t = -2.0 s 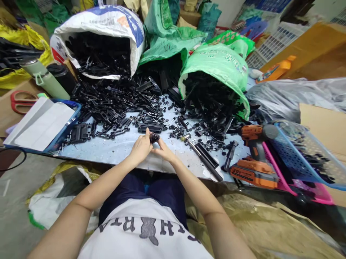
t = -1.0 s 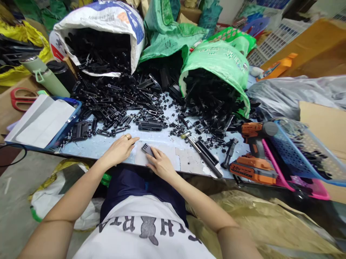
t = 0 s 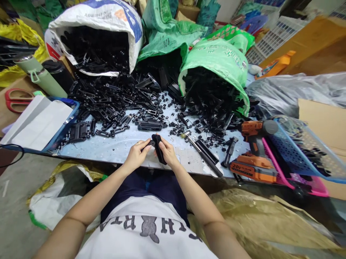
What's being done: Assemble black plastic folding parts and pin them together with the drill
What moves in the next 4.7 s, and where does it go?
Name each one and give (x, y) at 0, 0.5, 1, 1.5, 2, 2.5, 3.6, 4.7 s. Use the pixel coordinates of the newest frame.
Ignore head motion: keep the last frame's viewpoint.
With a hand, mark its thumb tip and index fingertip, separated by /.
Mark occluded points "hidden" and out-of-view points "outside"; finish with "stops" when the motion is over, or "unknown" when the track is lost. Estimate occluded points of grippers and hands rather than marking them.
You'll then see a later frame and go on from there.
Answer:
black plastic channel base: (159, 149) (160, 152) (161, 145) (157, 153) (156, 152) (152, 152) (150, 152) (159, 154)
short black plastic link arm: (150, 143) (148, 133) (153, 143) (148, 147) (149, 166) (147, 166) hidden (150, 164)
left hand: (150, 147)/(152, 140) (148, 137)/(151, 129) (153, 146)/(156, 138) (151, 149)/(152, 138) (151, 152)/(157, 148) (156, 155)/(157, 149) (165, 160)/(162, 149) (174, 132)/(176, 133)
right hand: (158, 143)/(155, 135) (158, 150)/(154, 140) (158, 149)/(156, 136) (165, 133)/(163, 126) (184, 103)/(181, 105) (173, 166)/(173, 158) (169, 166)/(171, 162) (181, 139)/(179, 138)

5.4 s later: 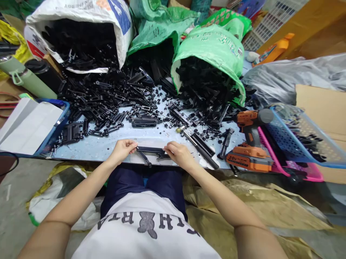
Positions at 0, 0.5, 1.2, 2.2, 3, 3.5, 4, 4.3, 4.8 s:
black plastic channel base: (150, 150) (153, 150) (157, 173) (155, 183) (147, 132) (143, 128) stops
short black plastic link arm: (145, 159) (147, 161) (149, 176) (146, 183) hidden hidden hidden hidden hidden
long black plastic support arm: (167, 158) (171, 157) (166, 173) (166, 186) hidden hidden hidden hidden hidden
black plastic channel base: hidden hidden hidden hidden hidden (167, 86) (161, 150) (162, 149) (160, 152)
short black plastic link arm: hidden hidden hidden hidden hidden hidden (138, 124) (145, 140) (152, 143)
left hand: (141, 144)/(137, 147) (147, 151)/(147, 143) (149, 159)/(148, 173) (144, 166)/(138, 167) (150, 141)/(155, 130) (125, 96)/(128, 94) (138, 125)/(136, 126) (143, 142)/(142, 145) (152, 145)/(153, 138)
right hand: (165, 149)/(164, 151) (166, 159)/(163, 149) (170, 162)/(168, 173) (170, 180)/(172, 171) (172, 103)/(171, 102) (169, 89)/(170, 85) (168, 145)/(161, 141) (161, 139)/(169, 131) (162, 139)/(156, 134)

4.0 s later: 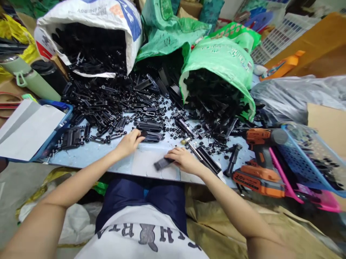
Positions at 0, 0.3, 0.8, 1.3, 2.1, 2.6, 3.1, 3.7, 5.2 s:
black plastic channel base: (164, 163) (165, 161) (163, 166) (161, 163) (154, 157) (148, 160) (146, 161) (160, 161) (162, 163)
short black plastic link arm: (142, 134) (148, 152) (155, 156) (158, 158) (146, 173) hidden hidden (151, 170) hidden
long black plastic support arm: hidden hidden hidden hidden (187, 118) (169, 171) (167, 168) (182, 171) (173, 171)
left hand: (142, 135)/(139, 136) (147, 154)/(145, 157) (156, 159)/(157, 151) (155, 162)/(158, 151) (153, 162)/(157, 155) (166, 177)/(164, 161) (163, 173)/(162, 162) (175, 136)/(176, 139) (164, 172)/(166, 159)
right hand: (172, 158)/(165, 154) (164, 151)/(173, 143) (167, 153)/(160, 146) (162, 163)/(160, 148) (186, 123)/(188, 119) (171, 176)/(175, 172) (173, 173)/(176, 167) (189, 154)/(189, 151) (176, 174)/(178, 163)

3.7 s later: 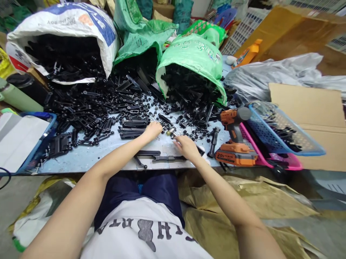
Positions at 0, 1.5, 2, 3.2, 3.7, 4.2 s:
black plastic channel base: (148, 153) (150, 154) (159, 202) (126, 136) stops
long black plastic support arm: (169, 159) (161, 160) (174, 215) hidden hidden hidden
black plastic channel base: hidden hidden hidden (157, 100) (151, 146) (144, 154)
left hand: (159, 128)/(161, 131) (152, 162)/(152, 150) (137, 200)/(154, 193) (138, 110)/(138, 109) (135, 145)/(136, 141) (135, 149)/(138, 145)
right hand: (173, 142)/(173, 140) (163, 162)/(164, 153) (166, 184)/(150, 177) (158, 109)/(160, 103) (152, 149)/(150, 141) (145, 143)/(140, 138)

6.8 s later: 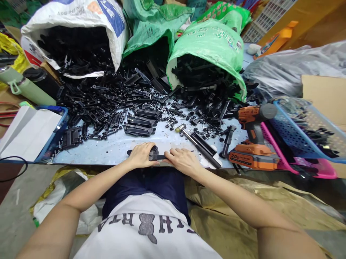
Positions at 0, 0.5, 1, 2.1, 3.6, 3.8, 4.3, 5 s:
black plastic channel base: (142, 152) (152, 151) (154, 151) (151, 151) (143, 152) (143, 151) (154, 152) (156, 164)
long black plastic support arm: (161, 157) (166, 160) (170, 166) (170, 166) (170, 166) (170, 166) (171, 164) (161, 175)
left hand: (159, 164)/(156, 148) (166, 145)/(167, 137) (156, 130)/(157, 129) (137, 151)/(141, 146) unknown
right hand: (165, 160)/(167, 157) (169, 160)/(172, 156) (177, 122)/(176, 120) (167, 151)/(165, 153) (139, 154)/(135, 147) (139, 157)/(134, 149) (164, 161)/(162, 149) (165, 175)/(174, 166)

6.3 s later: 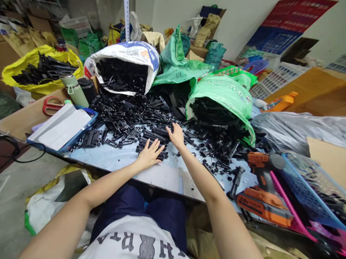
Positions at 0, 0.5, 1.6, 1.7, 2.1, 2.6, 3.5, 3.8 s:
black plastic channel base: hidden (174, 101) (164, 166) (162, 176) (160, 180) (160, 180) (159, 172) (161, 167)
short black plastic link arm: hidden hidden (153, 168) (153, 172) (149, 176) (152, 173) (155, 165) (159, 158)
left hand: (162, 163)/(164, 147) (141, 137)/(140, 131) (152, 173)/(154, 162) (154, 177)/(155, 164) (151, 182)/(154, 169) (150, 177)/(153, 166) (153, 172)/(158, 160) (155, 164)/(161, 153)
right hand: (168, 128)/(172, 124) (176, 113)/(175, 111) unknown

